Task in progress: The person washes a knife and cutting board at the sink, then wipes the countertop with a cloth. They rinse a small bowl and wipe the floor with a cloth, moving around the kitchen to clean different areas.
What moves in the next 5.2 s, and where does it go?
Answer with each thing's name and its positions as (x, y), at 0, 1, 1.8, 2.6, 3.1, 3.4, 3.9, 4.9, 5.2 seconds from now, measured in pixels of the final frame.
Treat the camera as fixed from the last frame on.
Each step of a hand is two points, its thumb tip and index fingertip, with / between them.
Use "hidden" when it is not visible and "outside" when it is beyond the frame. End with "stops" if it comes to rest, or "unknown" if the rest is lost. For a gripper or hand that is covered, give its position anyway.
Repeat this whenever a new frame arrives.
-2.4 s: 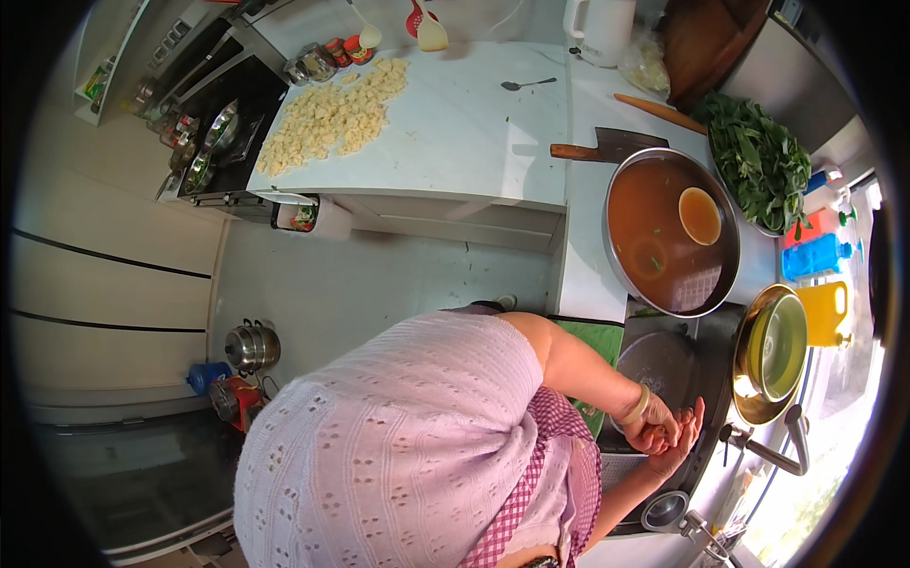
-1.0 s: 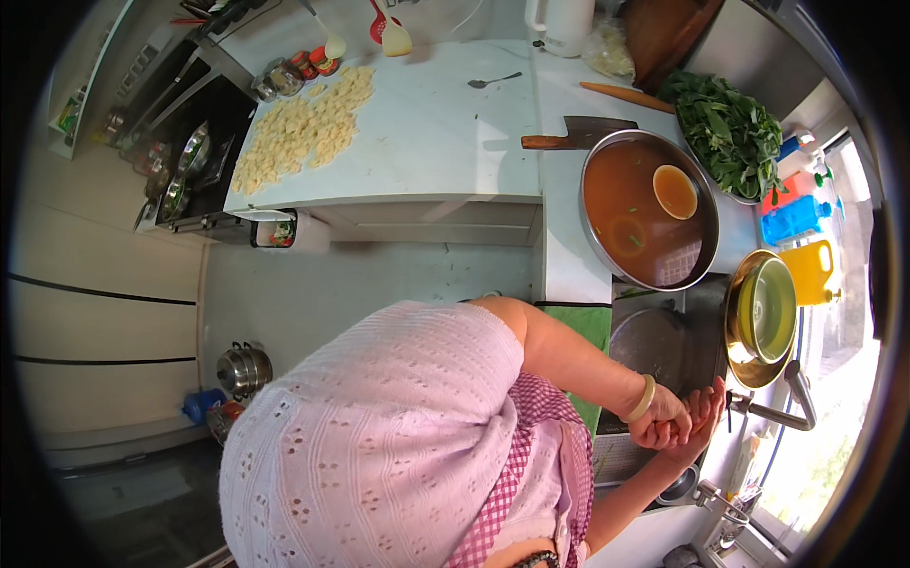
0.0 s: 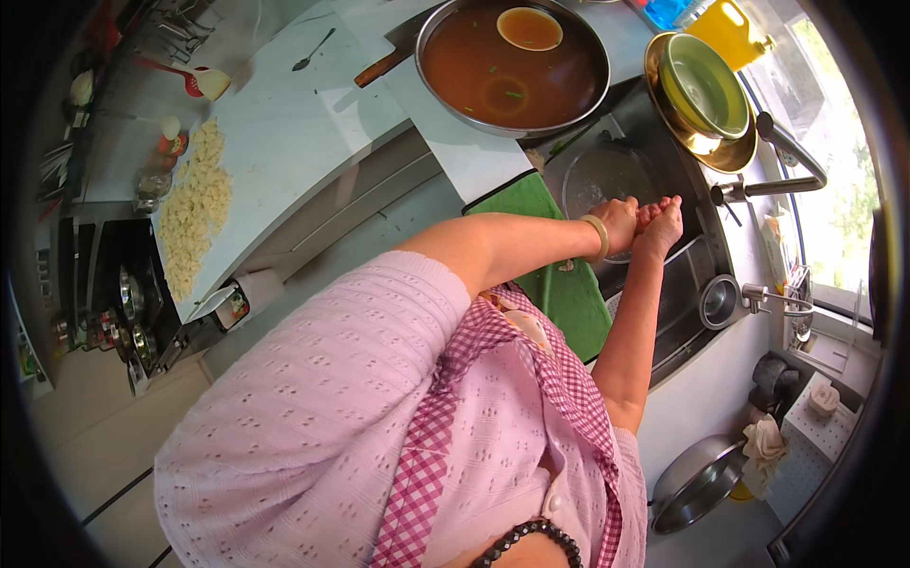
orange cloth: (644, 216) (635, 222) (499, 174) (294, 131) (276, 131) (280, 121) (285, 118) (286, 126) (271, 124)
small metal spoon: (311, 53) (311, 53) (311, 53) (311, 53) (311, 53) (311, 53) (311, 53) (316, 50) (296, 40)
left hand: (638, 222)/(627, 215) (630, 222)/(620, 212) (499, 183)/(497, 162) (299, 151)/(299, 143) (255, 133)/(261, 146) (271, 130)/(274, 140) (269, 132)/(277, 129) (280, 126)/(287, 121) (255, 125)/(266, 116)
right hand: (678, 193)/(663, 202) (668, 208)/(657, 217) (522, 141)/(512, 139) (266, 100)/(279, 101) (288, 108)/(287, 111) (278, 87)/(277, 95) (312, 71)/(306, 68) (326, 49)/(325, 45) (277, 100)/(286, 96)

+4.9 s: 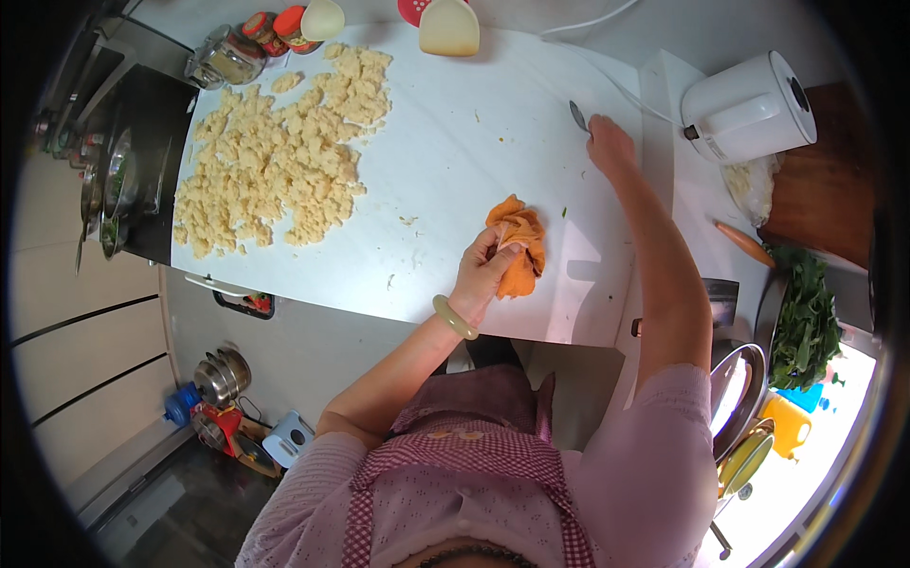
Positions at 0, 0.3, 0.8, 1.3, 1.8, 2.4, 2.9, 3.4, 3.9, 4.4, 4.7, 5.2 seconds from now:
orange cloth: (518, 244) (508, 231) (610, 163) (495, 141) (455, 174) (432, 208) (457, 211) (455, 213) (449, 229) (409, 182) (452, 206) (594, 297)
small metal spoon: (582, 121) (582, 92) stops
left hand: (513, 241)/(519, 232) (487, 208)/(503, 198) (479, 273)/(488, 272) (417, 348)/(427, 347) (414, 360)/(423, 361) (407, 359)/(416, 360) (396, 360)/(407, 360) (398, 362)/(408, 364) (407, 360)/(416, 362) (413, 358)/(422, 358) (413, 354)/(425, 356) (447, 316)/(469, 324)
right hand: (592, 134)/(595, 127) (519, 170)/(522, 160) (593, 166)/(601, 149) (480, 134)/(468, 118) (449, 169)/(429, 159) (443, 215)/(420, 197) (457, 206)/(445, 183) (450, 230)/(439, 211) (453, 239)/(439, 218) (414, 209)/(400, 188) (454, 210)/(446, 193) (600, 291)/(620, 273)

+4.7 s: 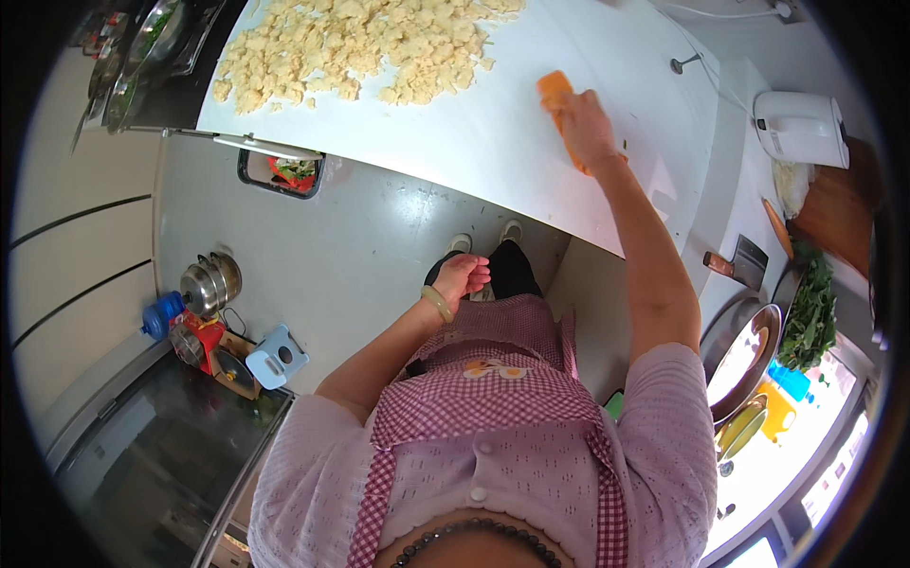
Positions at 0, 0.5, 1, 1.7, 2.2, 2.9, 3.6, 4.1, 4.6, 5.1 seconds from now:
orange cloth: (563, 111) (663, 230) (673, 191) (621, 126) (609, 116) (664, 194) (647, 137) (650, 180) (585, 105) (656, 192)
left hand: (473, 256)/(485, 260) (519, 221)/(536, 234) (528, 220)/(542, 233) (533, 221)/(548, 233) (536, 221)/(552, 233) (533, 221)/(547, 234) (528, 226)/(543, 236) (540, 222)/(554, 235) (547, 222)/(562, 237) (549, 221)/(565, 236)
right hand: (565, 114)/(559, 97) (669, 226)/(688, 215) (679, 189)/(695, 179) (629, 137)/(627, 116) (621, 131)/(615, 112) (675, 184)/(682, 174) (648, 148)/(653, 133) (642, 189)/(657, 171) (602, 128)/(586, 110) (656, 201)/(666, 181)

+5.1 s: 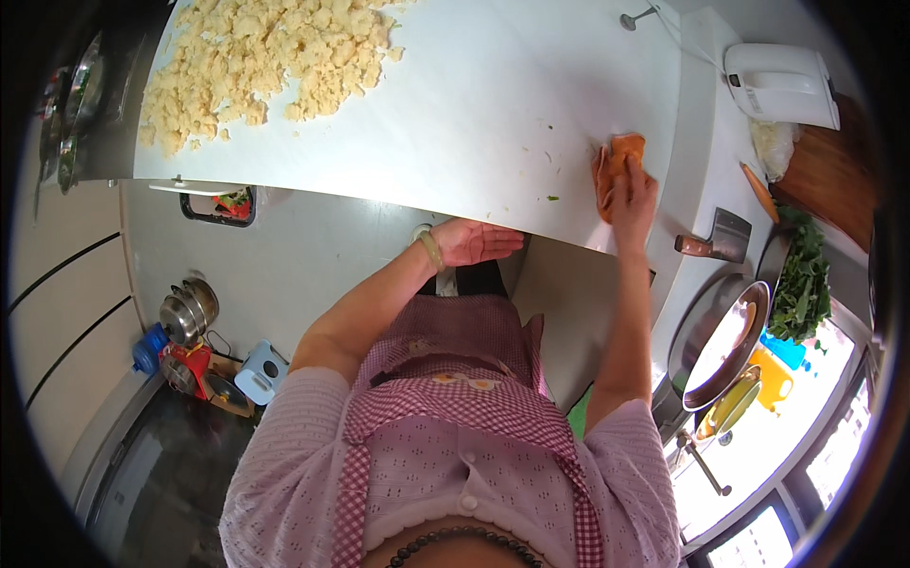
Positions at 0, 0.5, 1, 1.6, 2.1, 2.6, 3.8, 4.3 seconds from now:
orange cloth: (616, 168) (574, 80) (612, 152) (535, 204) (482, 224) (463, 224) (461, 110) (462, 28)
left hand: (496, 213)/(517, 226) (496, 209)/(520, 225) (499, 203)/(526, 218) (495, 201)/(520, 211) (480, 214)/(500, 213) (396, 210)/(398, 213) (204, 204)/(210, 195) (219, 240)/(229, 237)
right hand: (617, 178)/(627, 154) (584, 120)/(577, 92) (600, 174)/(599, 147) (545, 232)/(537, 203) (495, 253)/(476, 228) (502, 232)/(486, 206) (467, 128)/(466, 91) (462, 37)/(458, 22)

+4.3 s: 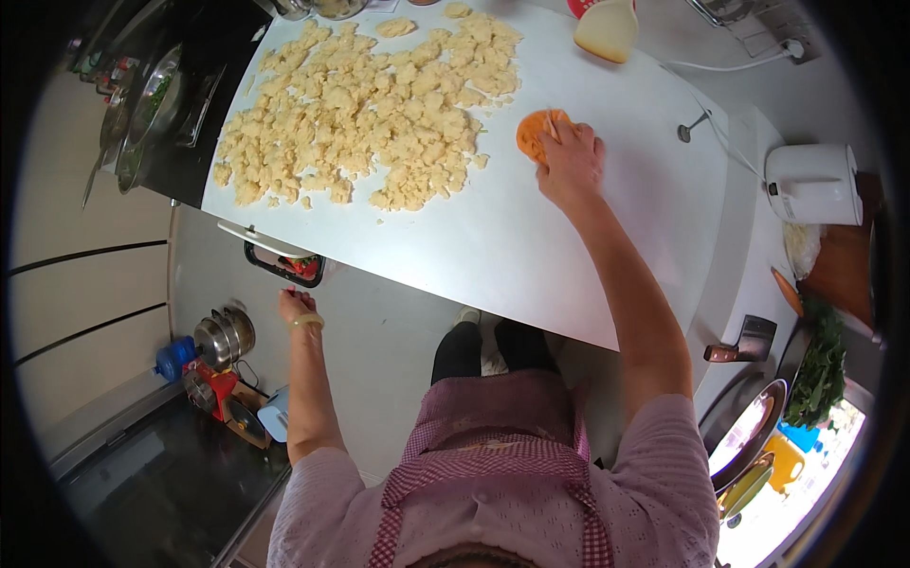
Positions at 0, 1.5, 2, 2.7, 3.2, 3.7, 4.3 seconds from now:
orange cloth: (546, 138) (490, 232) (556, 212) (576, 70) (562, 65) (619, 74) (670, 132)
left hand: (281, 286)/(291, 286) (275, 249)/(271, 254) (326, 314)/(337, 316) (417, 369)/(416, 369) (427, 374)/(429, 374) (441, 366)/(442, 368) (439, 377)/(434, 371)
right hand: (545, 147)/(543, 131) (507, 237)/(490, 217) (568, 214)/(562, 198) (565, 78)/(558, 55) (565, 66)/(549, 50) (625, 91)/(617, 69) (661, 126)/(668, 110)

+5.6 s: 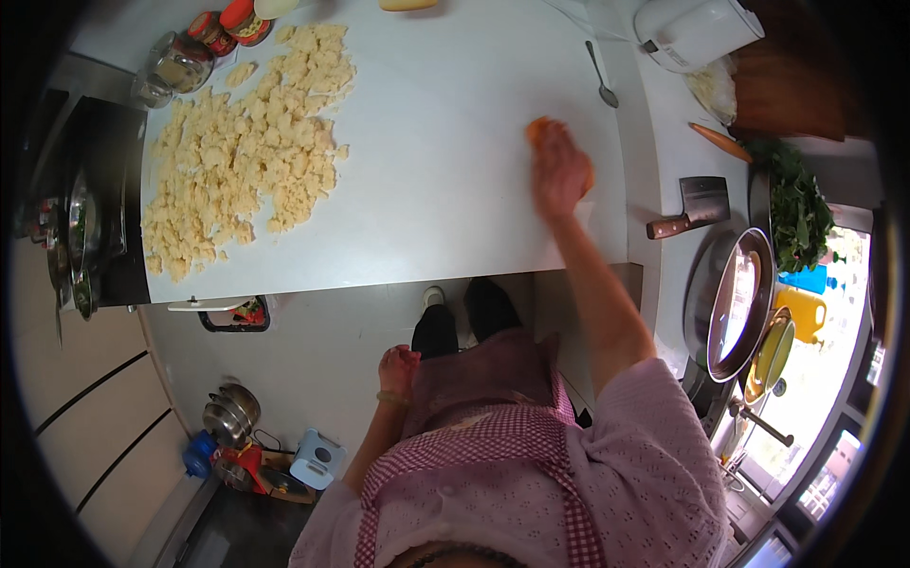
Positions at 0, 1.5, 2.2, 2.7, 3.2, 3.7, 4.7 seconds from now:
orange cloth: (557, 151) (304, 306) (323, 275) (431, 206) (434, 205) (430, 199) (645, 355)
left hand: (417, 353)/(410, 349) (296, 295)/(310, 273) (311, 248)/(313, 235) (436, 212)/(412, 187) (435, 205)/(409, 179) (427, 201)/(401, 161) (748, 303)/(729, 304)
right hand: (542, 155)/(546, 130) (326, 306)/(306, 290) (487, 148)/(479, 133) (600, 101)/(599, 99) (701, 231)/(705, 227) (701, 321)/(703, 318) (725, 302)/(725, 293)

